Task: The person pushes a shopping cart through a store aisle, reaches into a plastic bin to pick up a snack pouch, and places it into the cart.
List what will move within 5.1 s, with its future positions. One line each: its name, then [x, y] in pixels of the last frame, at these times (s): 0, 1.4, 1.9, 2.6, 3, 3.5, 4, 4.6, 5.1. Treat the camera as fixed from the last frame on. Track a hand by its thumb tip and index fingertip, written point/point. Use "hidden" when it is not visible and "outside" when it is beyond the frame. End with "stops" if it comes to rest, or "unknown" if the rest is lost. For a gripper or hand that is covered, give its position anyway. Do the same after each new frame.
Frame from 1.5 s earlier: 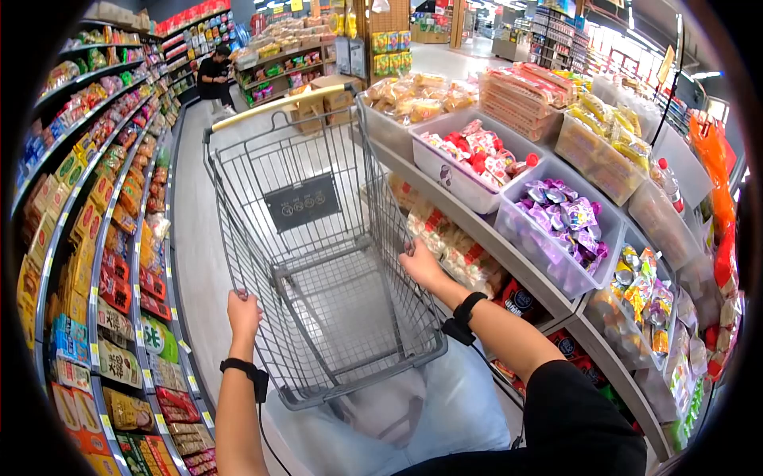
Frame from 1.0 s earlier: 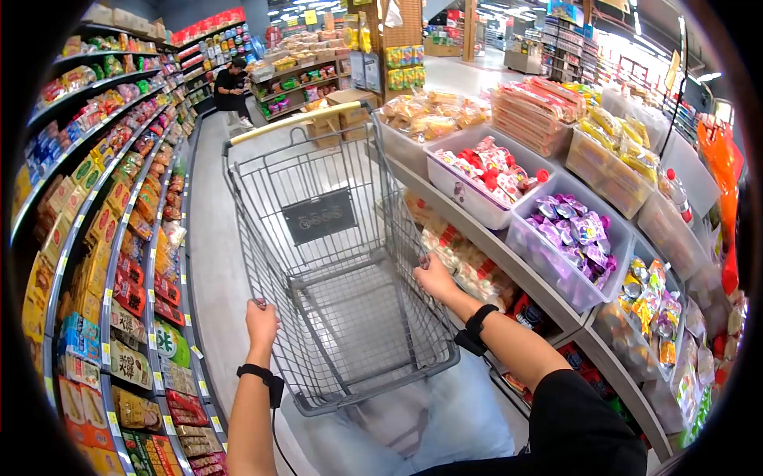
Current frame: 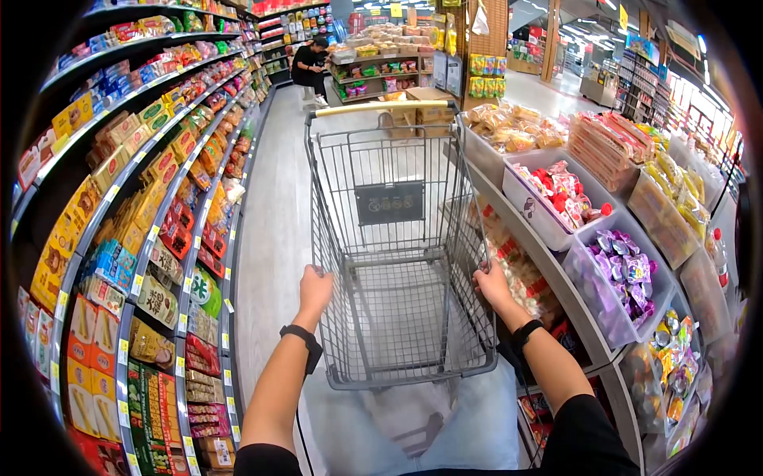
gray wire shopping cart: [397, 252] [403, 248] [406, 251] [404, 252] [406, 255] [395, 265] [397, 289] [399, 269] [398, 270]
right hand: [477, 270]/[481, 263] [478, 268]/[484, 262] [475, 269]/[483, 261] [476, 269]/[482, 264] [476, 270]/[482, 265] [494, 259]/[495, 244] [520, 469]/[515, 457] [535, 462]/[537, 446] [547, 465]/[551, 450]

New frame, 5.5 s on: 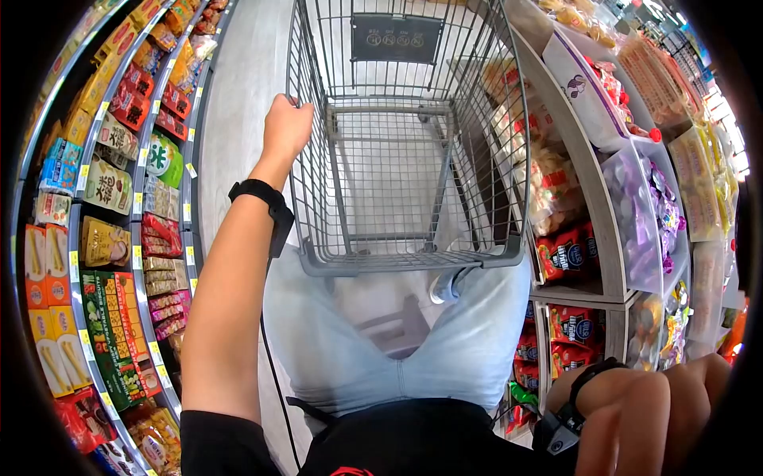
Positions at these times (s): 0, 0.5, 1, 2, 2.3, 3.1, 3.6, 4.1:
gray wire shopping cart: [399, 109] [399, 109] [400, 108] [398, 109] [400, 110] [386, 120] stops

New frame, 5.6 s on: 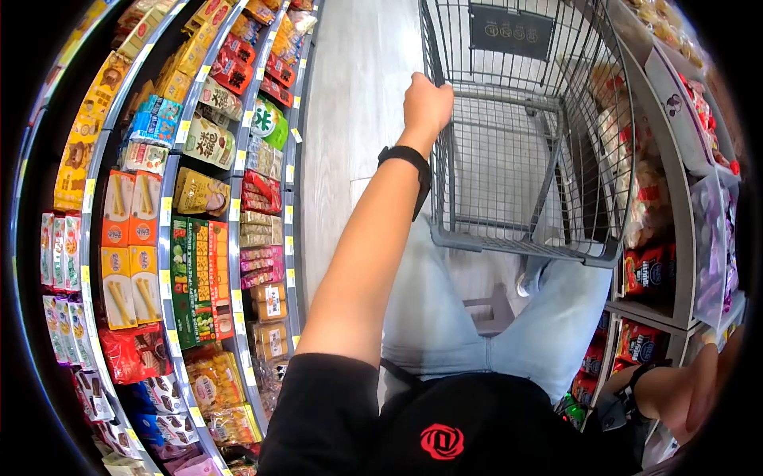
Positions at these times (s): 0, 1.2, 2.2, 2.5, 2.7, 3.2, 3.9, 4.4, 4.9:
gray wire shopping cart: [515, 105] [515, 105] [545, 79] [542, 80] [543, 80] [531, 74] [533, 73] [544, 78] [542, 79]
left hand: [444, 85]/[427, 83] [445, 86]/[429, 87] [439, 83]/[430, 76] [435, 81]/[427, 76] [430, 81]/[424, 75] [431, 81]/[423, 76] [437, 78]/[425, 74] [434, 79]/[425, 73] [430, 77]/[423, 74]

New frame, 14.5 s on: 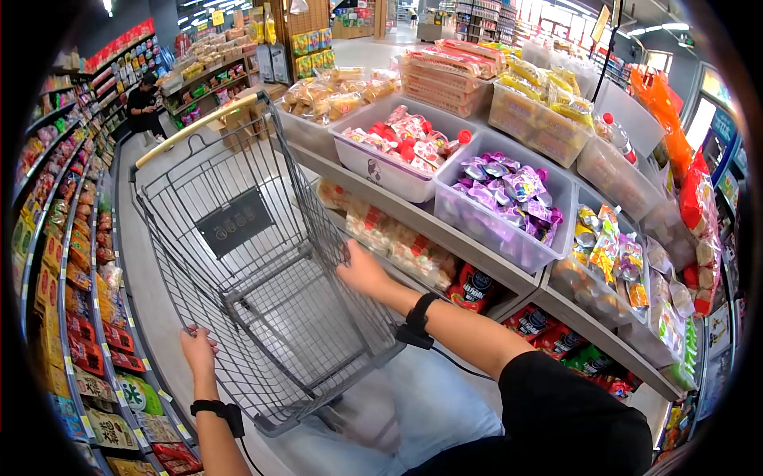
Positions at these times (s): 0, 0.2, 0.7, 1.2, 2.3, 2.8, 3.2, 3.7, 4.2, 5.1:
gray wire shopping cart: [263, 267] [263, 267] [261, 268] [263, 269] [258, 272] [255, 275] [255, 277] [254, 279] [252, 280] [251, 286]

